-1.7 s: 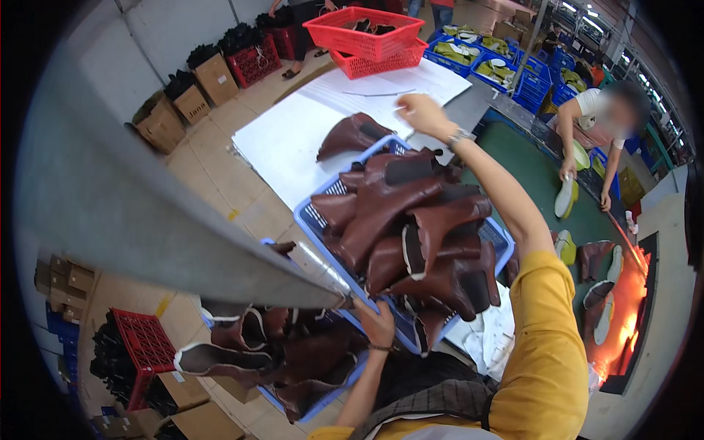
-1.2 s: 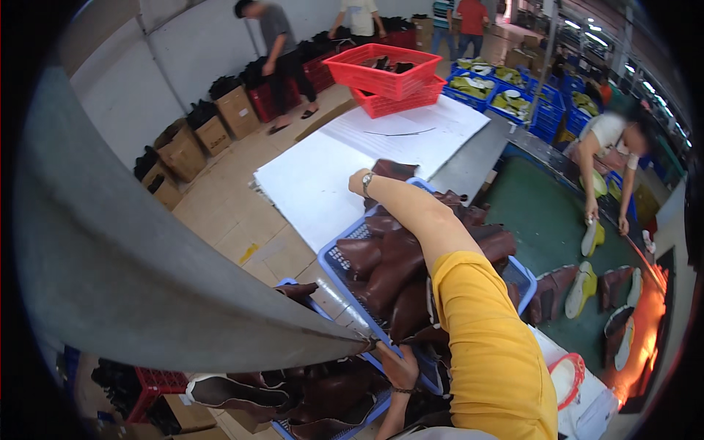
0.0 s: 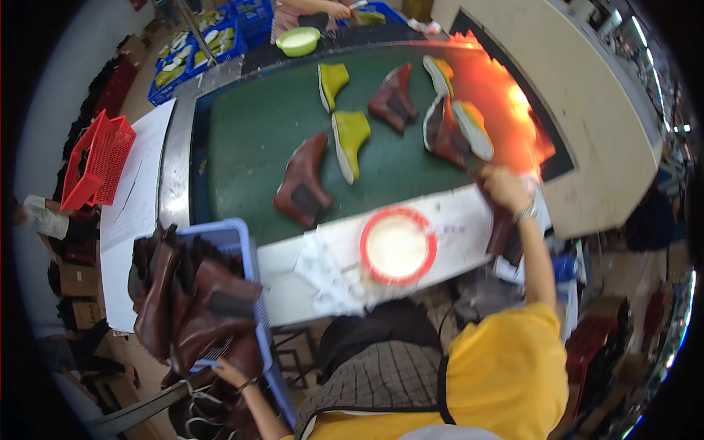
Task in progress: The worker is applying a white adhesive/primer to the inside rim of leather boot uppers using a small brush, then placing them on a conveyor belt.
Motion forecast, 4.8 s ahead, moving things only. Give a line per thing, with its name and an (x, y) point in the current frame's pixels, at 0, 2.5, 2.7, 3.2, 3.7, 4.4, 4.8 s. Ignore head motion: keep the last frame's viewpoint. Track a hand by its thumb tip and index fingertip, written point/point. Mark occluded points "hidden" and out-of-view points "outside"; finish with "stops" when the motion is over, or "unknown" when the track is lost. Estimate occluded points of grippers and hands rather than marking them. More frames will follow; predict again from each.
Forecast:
brown leather boot upper: (504, 225) (483, 221) stops
brown leather boot upper: (303, 184) (303, 184) (303, 184) (303, 184) (314, 165) (295, 178) (305, 173)
left hand: (216, 354)/(215, 357) (321, 277)/(332, 281) (326, 291)/(338, 294) (340, 314)/(337, 313) (305, 190)/(288, 182) (317, 153)/(322, 127) (314, 134)/(317, 122)
right hand: (487, 183)/(484, 180) (465, 302)/(459, 301) (466, 301)/(460, 300) (465, 262)/(457, 266) (449, 275)/(452, 272) (448, 249)/(451, 251) (443, 253)/(447, 257)

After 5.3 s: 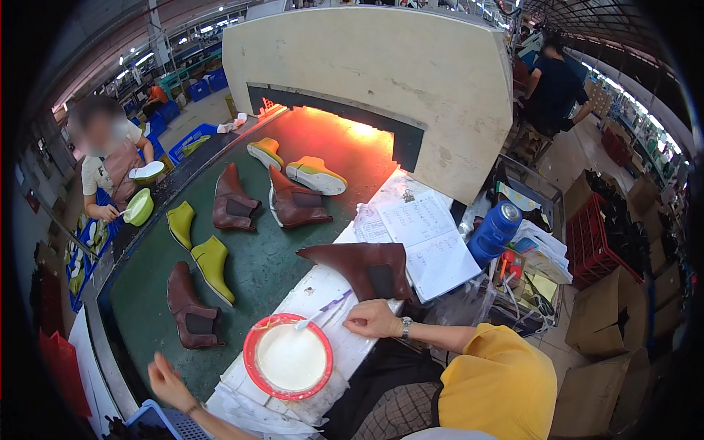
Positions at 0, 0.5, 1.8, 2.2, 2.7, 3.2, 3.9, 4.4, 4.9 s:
brown leather boot upper: (365, 269) (365, 269) outside outside (256, 437) (252, 434) (250, 433) outside (251, 436)
white and purple toothbrush: (324, 309) (324, 309) (324, 309) (324, 305) (325, 305) (325, 306) (319, 307) (319, 310) (361, 267)
left hand: (160, 355)/(165, 358) (277, 438)/(256, 437) outside (236, 436)/(203, 430) (239, 421)/(208, 416) (238, 421)/(209, 417) (236, 420)/(206, 417) (238, 434)/(204, 432) (233, 421)/(205, 420)
right hand: (348, 323)/(360, 323) (365, 311)/(363, 309) outside (335, 305)/(329, 293) (332, 312)/(327, 298) (332, 312)/(327, 298) (330, 310)/(322, 295) (333, 309)/(321, 301) (366, 293)/(369, 273)

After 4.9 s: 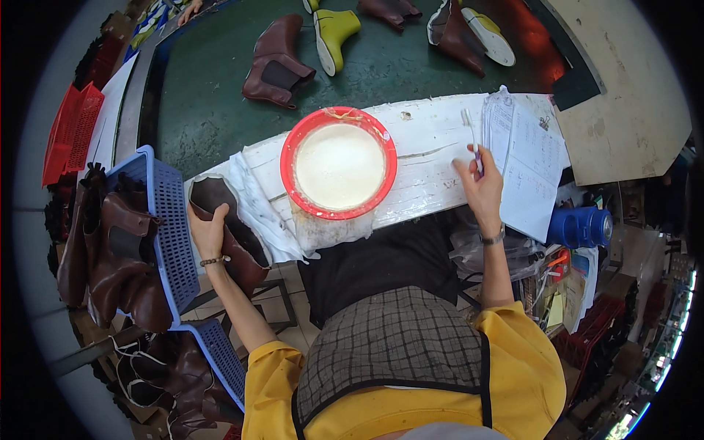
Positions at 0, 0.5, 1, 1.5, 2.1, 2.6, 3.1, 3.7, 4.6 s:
brown leather boot upper: (231, 231) (237, 235) (236, 230) (228, 263) (296, 256) (251, 222) (287, 255) (217, 185) (207, 177)
white and purple toothbrush: (472, 139) (457, 127) (444, 91) (371, 142) (324, 166) (328, 175) (285, 160) (363, 151) (393, 145)
left hand: (223, 204)/(195, 191) (227, 210)/(195, 199) (229, 211)/(198, 199) (209, 251)/(198, 228) (286, 214)/(287, 194) (218, 189)/(217, 173) (269, 220)/(273, 186) (202, 167)/(177, 153) (222, 227)/(198, 202)
right hand: (458, 165)/(473, 150) (438, 145)/(460, 137) (434, 110)/(454, 113) (397, 143)/(395, 134) (361, 149)/(362, 139) (359, 166)/(358, 159) (324, 143)/(318, 134) (384, 142)/(387, 137) (411, 148)/(413, 143)

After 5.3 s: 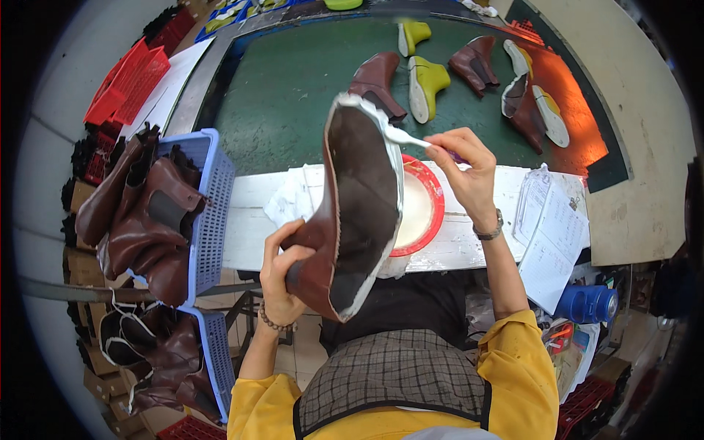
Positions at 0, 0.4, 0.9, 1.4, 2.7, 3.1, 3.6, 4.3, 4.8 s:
brown leather boot upper: (352, 209) (318, 162) (318, 161) (318, 245) (384, 274) (352, 255) (303, 180) (357, 38) (361, 42)
white and purple toothbrush: (417, 142) (395, 213) (420, 197) (398, 182) (361, 201) (379, 191) (459, 157) (472, 149) (475, 143)
left hand: (329, 270)/(310, 247) (323, 223)/(287, 205) (302, 224)/(266, 190) (254, 276)/(255, 228) (318, 301)/(346, 281) (311, 288)/(306, 235) (282, 240)/(292, 204) (350, 62)/(336, 39) (312, 34)/(309, 38)
right hand: (431, 154)/(432, 144) (411, 218)/(412, 207) (434, 203)/(436, 198) (428, 185)/(426, 175) (381, 185)/(376, 175) (400, 187)/(395, 175) (461, 162)/(453, 161) (466, 161)/(464, 161) (474, 152)/(469, 156)

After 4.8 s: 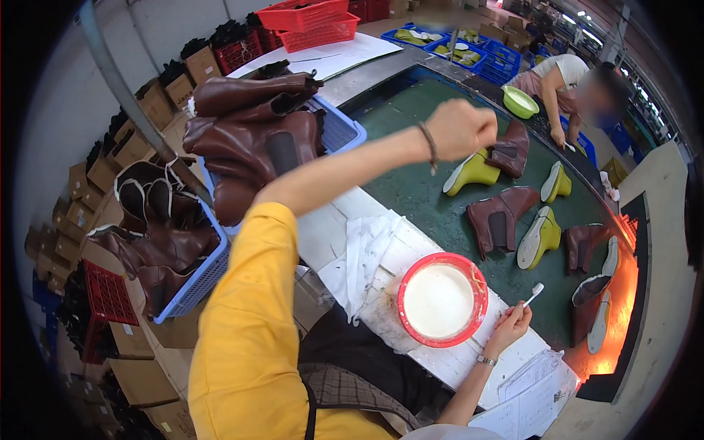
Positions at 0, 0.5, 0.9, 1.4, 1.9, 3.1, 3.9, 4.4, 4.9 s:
brown leather boot upper: hidden (261, 75) (257, 27) (368, 238) (359, 233) (345, 314) (394, 224) (413, 230) (419, 250)
white and purple toothbrush: (529, 298) (528, 295) (523, 293) (527, 300) (471, 316) (439, 304) (403, 285) (398, 286) (474, 311)
left hand: (491, 130)/(486, 129) (266, 71)/(255, 63) (227, 13)/(230, 9) (324, 216)/(332, 215) (342, 223)/(333, 195) (381, 306)/(386, 296) (410, 188)/(412, 165) (384, 288)/(386, 204) (374, 302)/(395, 226)
right hand: (523, 304)/(517, 304) (521, 302)/(517, 299) (513, 299)/(510, 297) (522, 309)/(519, 301) (477, 327)/(480, 325) (469, 314)/(473, 305) (375, 300)/(398, 283) (397, 297)/(407, 283) (479, 327)/(484, 319)

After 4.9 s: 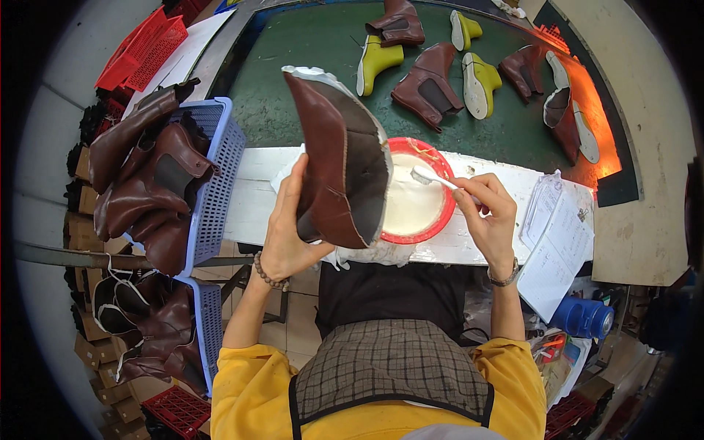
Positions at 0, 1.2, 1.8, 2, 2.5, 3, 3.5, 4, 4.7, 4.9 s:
brown leather boot upper: (341, 159) (333, 141) (270, 122) (300, 138) (314, 224) (314, 220) (337, 225) (344, 232) (354, 242) (370, 256)
white and purple toothbrush: (440, 181) (422, 195) (397, 230) (437, 187) (419, 183) (428, 197) (409, 175) (431, 188) (414, 188) (376, 183)
left hand: (339, 237)/(301, 155) (349, 230)/(285, 162) (325, 185)/(288, 160) (304, 216)/(270, 163) (266, 245)/(283, 199) (263, 272)/(291, 228) (268, 277)/(310, 239) unknown
right hand: (456, 194)/(455, 182) (439, 202)/(443, 186) (422, 233)/(423, 217) (454, 195)/(454, 186) (444, 180)/(446, 171) (442, 201)/(447, 187) (426, 177)/(432, 165) (445, 191)/(452, 185) (435, 189)/(439, 177) (407, 178)/(412, 166)

